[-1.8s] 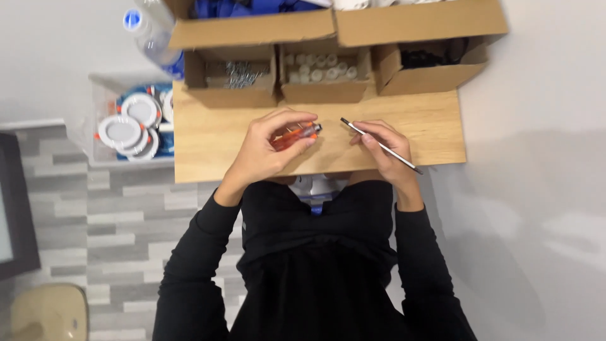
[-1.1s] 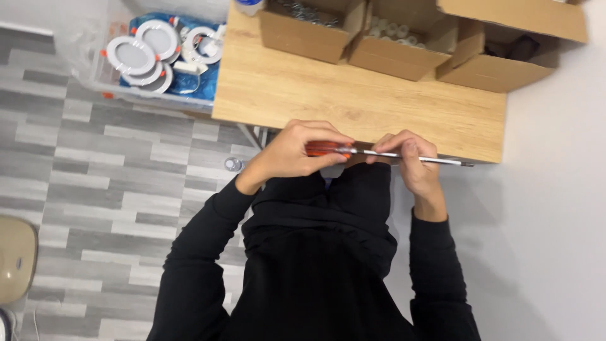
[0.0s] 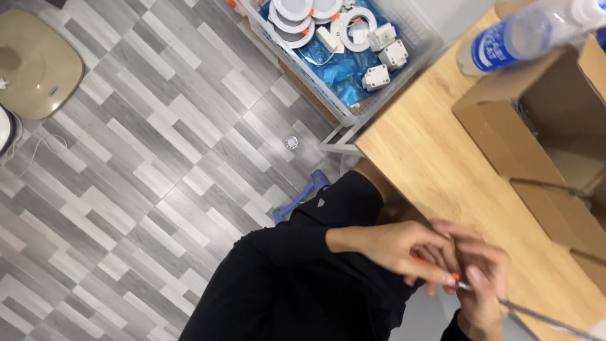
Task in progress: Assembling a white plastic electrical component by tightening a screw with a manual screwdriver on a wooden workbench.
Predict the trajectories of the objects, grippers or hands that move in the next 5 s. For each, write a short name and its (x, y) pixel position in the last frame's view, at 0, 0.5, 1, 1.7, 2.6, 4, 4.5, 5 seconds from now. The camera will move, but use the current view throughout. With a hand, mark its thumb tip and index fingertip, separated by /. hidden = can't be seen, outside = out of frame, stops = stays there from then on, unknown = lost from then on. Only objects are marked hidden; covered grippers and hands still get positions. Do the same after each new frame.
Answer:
orange screwdriver handle: (443, 273) hidden hidden (591, 337) (581, 313) stops
metal screwdriver shaft: (535, 314) (541, 274) (544, 255) (550, 266) stops
white and blue electrical component: (376, 78) (376, 78) (385, 66) (377, 66) (518, 271) (515, 258) (517, 264) (511, 268)
small white plastic cap: hidden hidden hidden hidden (529, 273) (522, 261) (528, 265) (533, 268)
left hand: (449, 282)/(451, 280) (398, 45)/(395, 37) (382, 74)/(389, 66) (371, 78)/(379, 39) (496, 280)/(541, 264) (532, 289)/(556, 277) (540, 282)/(558, 287) (537, 287)/(557, 299)
right hand: (473, 271)/(462, 248) (537, 278)/(541, 269) (552, 265)/(555, 272) (557, 276)/(564, 281) (486, 272)/(546, 261) (476, 258)/(522, 241) (484, 262)/(531, 247) (480, 257)/(521, 244)

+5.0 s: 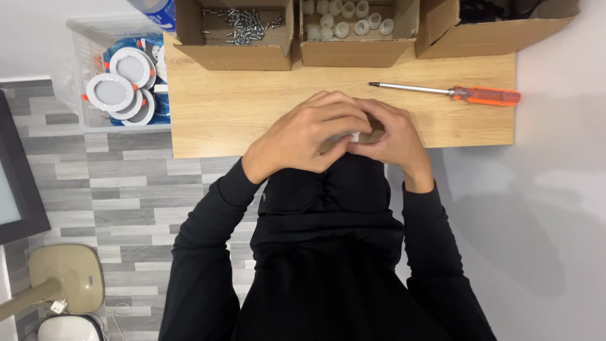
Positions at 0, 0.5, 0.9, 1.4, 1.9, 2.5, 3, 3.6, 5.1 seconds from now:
orange screwdriver handle: (487, 96) (487, 96) (487, 96) (487, 96) (487, 96) (487, 96) (487, 96) (478, 103) (472, 168)
metal screwdriver shaft: (411, 88) (411, 88) (411, 88) (411, 88) (411, 88) (411, 88) (411, 88) (410, 84) (401, 135)
white and blue electrical component: (345, 136) (343, 128) (342, 128) (344, 133) (338, 123) (338, 122) (341, 122) (321, 111) (312, 108)
small white plastic cap: (349, 122) (349, 122) (354, 107) (360, 85) (369, 56) (392, 25) hidden hidden hidden
left hand: (355, 137)/(371, 133) (364, 131)/(360, 120) (369, 140)/(366, 125) (358, 131)/(358, 126) (374, 60)/(386, 59) (382, 31)/(407, 15) (363, 133)/(383, 133) (316, 139)/(336, 106) (356, 192)/(351, 179)
right hand: (339, 146)/(349, 107) (342, 147)/(350, 110) (345, 143)/(355, 116) (338, 144)/(350, 114) (337, 149)/(343, 102) (340, 148)/(346, 101) (339, 145)/(355, 104) (481, 114)/(488, 91) (480, 172)/(478, 160)

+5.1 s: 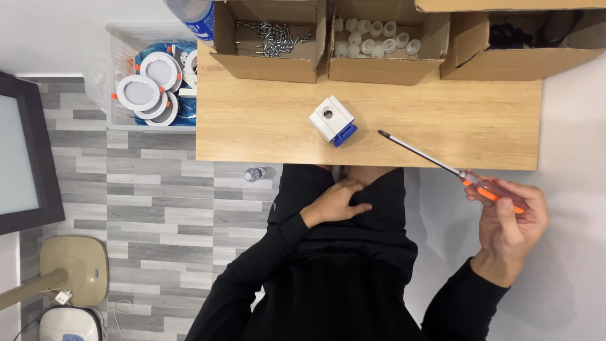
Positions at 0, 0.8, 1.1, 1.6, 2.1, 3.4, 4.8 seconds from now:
orange screwdriver handle: (492, 192) (470, 198) (469, 194) (464, 193) (458, 191) stops
metal screwdriver shaft: (420, 153) (391, 170) (392, 166) stops
white and blue electrical component: (332, 121) (334, 127) (336, 130) stops
left hand: (371, 207)/(366, 194) (344, 150)/(349, 117) (348, 150)/(347, 120) stops
right hand: (502, 197)/(500, 185) (476, 201)/(473, 192) (475, 197)/(473, 189) (474, 192)/(467, 184) (463, 186)/(453, 182) (466, 176)/(448, 182) (457, 186)/(455, 181)

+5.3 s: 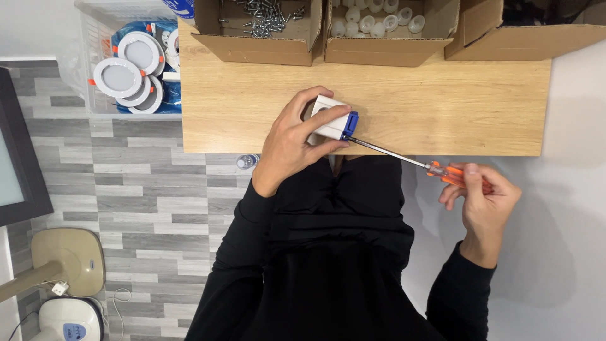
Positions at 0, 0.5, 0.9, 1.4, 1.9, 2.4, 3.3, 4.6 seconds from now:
orange screwdriver handle: (461, 177) (463, 175) (465, 180) (460, 183) (463, 180) (463, 185) (481, 187) (497, 169)
metal screwdriver shaft: (388, 152) (389, 151) (390, 154) (389, 154) (389, 154) (390, 155) (406, 160) (419, 130)
small metal screw: hidden hidden (346, 138) (346, 138) (345, 138) (345, 139) (364, 150) hidden
left hand: (348, 142)/(346, 108) (350, 142)/(348, 107) (349, 142)/(347, 108) (349, 142)/(347, 107) (350, 142)/(348, 106) (351, 142)/(349, 108) (363, 150)/(366, 144) (358, 141)/(345, 103)
right hand: (469, 163)/(452, 170) (477, 172)/(465, 160) (460, 183)/(467, 175) (463, 172)/(454, 172) (456, 188)/(464, 166) (455, 190)/(466, 187) (475, 196)/(489, 196) (505, 172)/(509, 168)

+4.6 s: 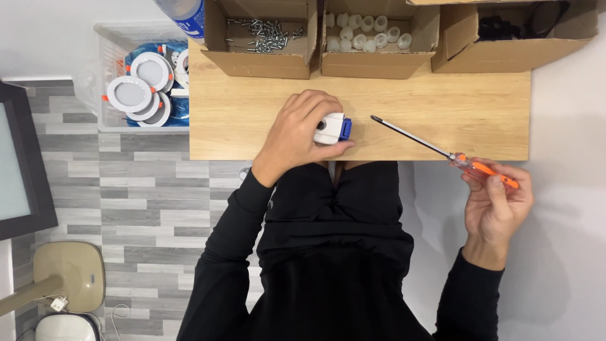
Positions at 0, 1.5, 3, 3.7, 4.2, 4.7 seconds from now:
orange screwdriver handle: (486, 171) (463, 174) (461, 178) (460, 180) (457, 178) (463, 174)
metal screwdriver shaft: (411, 136) (387, 160) stops
left hand: (353, 145)/(340, 111) (355, 157)/(345, 132) (356, 157)/(348, 131) stops
right hand: (493, 174)/(497, 171) (479, 170)/(464, 165) (460, 173)/(460, 170) (458, 178)/(462, 169) (466, 164)/(454, 168) (455, 188)/(471, 167)

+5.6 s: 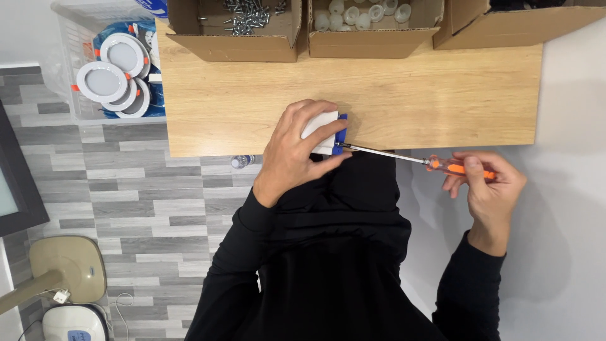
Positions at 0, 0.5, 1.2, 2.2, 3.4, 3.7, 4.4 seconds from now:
orange screwdriver handle: (463, 170) (469, 163) (468, 165) (468, 170) (487, 173) (485, 173) (484, 169)
metal screwdriver shaft: (385, 153) (388, 150) (387, 152) (386, 152) (405, 148) (400, 155) (397, 152)
left hand: (353, 149)/(344, 122) (339, 145)/(345, 121) (339, 145)/(344, 121) (341, 142)/(345, 125) (273, 44)/(268, 53) (346, 152)/(338, 104) (354, 157)/(344, 117)
right hand: (468, 154)/(457, 159) (456, 172)/(476, 163) (452, 173)/(472, 162) (455, 179)/(470, 182) (501, 176)/(494, 167) (504, 172)/(494, 169) (503, 170)/(492, 164)

